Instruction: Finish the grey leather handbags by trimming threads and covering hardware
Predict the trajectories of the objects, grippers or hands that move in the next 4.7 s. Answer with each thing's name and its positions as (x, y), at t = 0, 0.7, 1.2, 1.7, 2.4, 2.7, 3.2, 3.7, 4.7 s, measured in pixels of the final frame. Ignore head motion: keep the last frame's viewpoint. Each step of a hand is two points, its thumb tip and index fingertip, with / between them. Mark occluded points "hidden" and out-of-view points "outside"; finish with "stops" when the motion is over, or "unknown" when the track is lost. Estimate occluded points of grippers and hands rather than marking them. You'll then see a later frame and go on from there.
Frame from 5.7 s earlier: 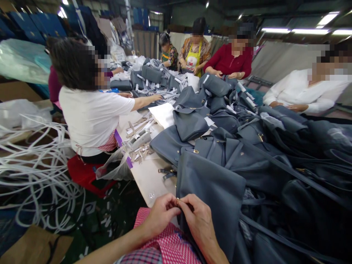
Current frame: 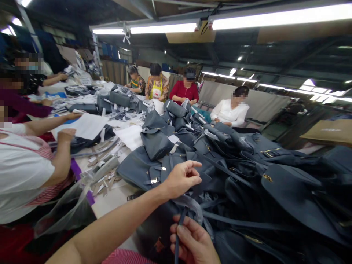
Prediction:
grey leather handbag with strap tag: (157, 229) (166, 223) (170, 224) (172, 224) (170, 225) (170, 225) (168, 225) (169, 222) (172, 222)
left hand: (200, 182)/(202, 175) (175, 225)/(171, 214) (173, 230)/(174, 229) (181, 228)/(180, 226) (180, 226)/(171, 225) (181, 229)/(173, 229) (180, 230)/(175, 225) (174, 232)/(168, 223) (176, 228)/(176, 238)
right hand: (177, 224)/(174, 221) (178, 219)/(178, 209) (178, 221)/(176, 211) (184, 222)/(179, 215) (179, 225)/(180, 229) (177, 225)/(176, 229) (177, 225)/(172, 224) (179, 228)/(178, 230) (175, 234)/(180, 244)

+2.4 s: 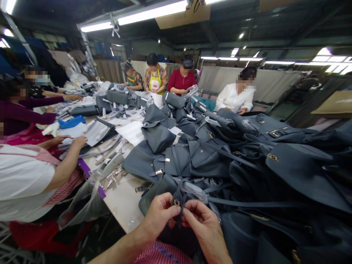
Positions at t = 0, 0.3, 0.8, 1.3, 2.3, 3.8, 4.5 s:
grey leather handbag with strap tag: (173, 209) (173, 209) (172, 209) (172, 207) (176, 206) (186, 207) hidden
left hand: (183, 210)/(175, 210) (183, 212)/(176, 212) (184, 213)/(179, 209) (177, 215)/(172, 208) (179, 211)/(180, 220) (197, 206)/(190, 196) unknown
right hand: (181, 209)/(183, 212) (179, 208)/(179, 213) (180, 209)/(176, 209) (182, 211)/(182, 213) (179, 217)/(185, 226) (171, 235)/(171, 235) outside

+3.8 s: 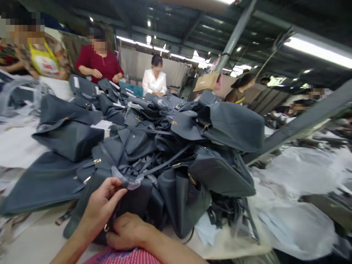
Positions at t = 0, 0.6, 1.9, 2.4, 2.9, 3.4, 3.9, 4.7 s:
grey leather handbag with strap tag: (118, 202) hidden hidden (124, 204) (89, 224) (89, 219) (86, 222) (83, 218)
white tissue wrapping sheet: (207, 229) (207, 229) (205, 222) (180, 219) (130, 211) (138, 207) (118, 206) (104, 218)
right hand: (109, 240)/(112, 240) (229, 227)/(223, 222) (209, 224)/(205, 225) unknown

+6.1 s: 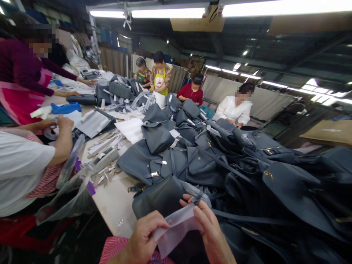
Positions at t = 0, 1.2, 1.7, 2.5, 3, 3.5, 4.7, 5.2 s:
grey leather handbag with strap tag: (164, 205) (172, 212) (172, 208) (166, 206) (164, 205) (164, 206) (186, 213) (178, 210)
white tissue wrapping sheet: (177, 228) (211, 234) (202, 231) (189, 226) (187, 218) (190, 205) (184, 208) (188, 206)
left hand: (165, 227)/(169, 232) (213, 217)/(202, 227) (209, 209)/(206, 203) (196, 206)/(191, 215) (188, 202)/(186, 203) (193, 207)/(187, 208) (188, 194)/(190, 196) unknown
right hand: (191, 206)/(187, 198) (212, 249)/(204, 232) unknown

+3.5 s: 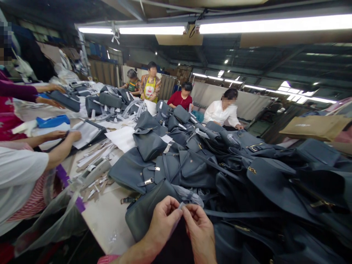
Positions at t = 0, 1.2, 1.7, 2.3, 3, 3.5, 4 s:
grey leather handbag with strap tag: (155, 213) (179, 218) (170, 216) (159, 213) (154, 215) stops
white tissue wrapping sheet: (181, 208) (176, 213) (180, 210) (184, 206) (179, 209) (170, 229) (168, 235)
left hand: (183, 211)/(178, 212) (180, 199)/(182, 200) unknown
right hand: (183, 208)/(183, 212) outside unknown

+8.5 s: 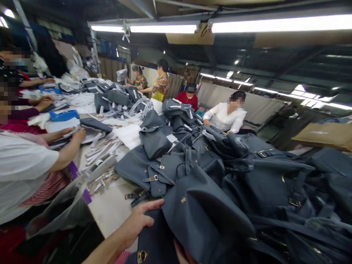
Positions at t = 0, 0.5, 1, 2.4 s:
grey leather handbag with gold clasp: (198, 216) (209, 221) (207, 222) (199, 229)
left hand: (151, 227)/(164, 202) (178, 233)/(180, 228) (189, 233)/(183, 247) (173, 215)/(183, 205)

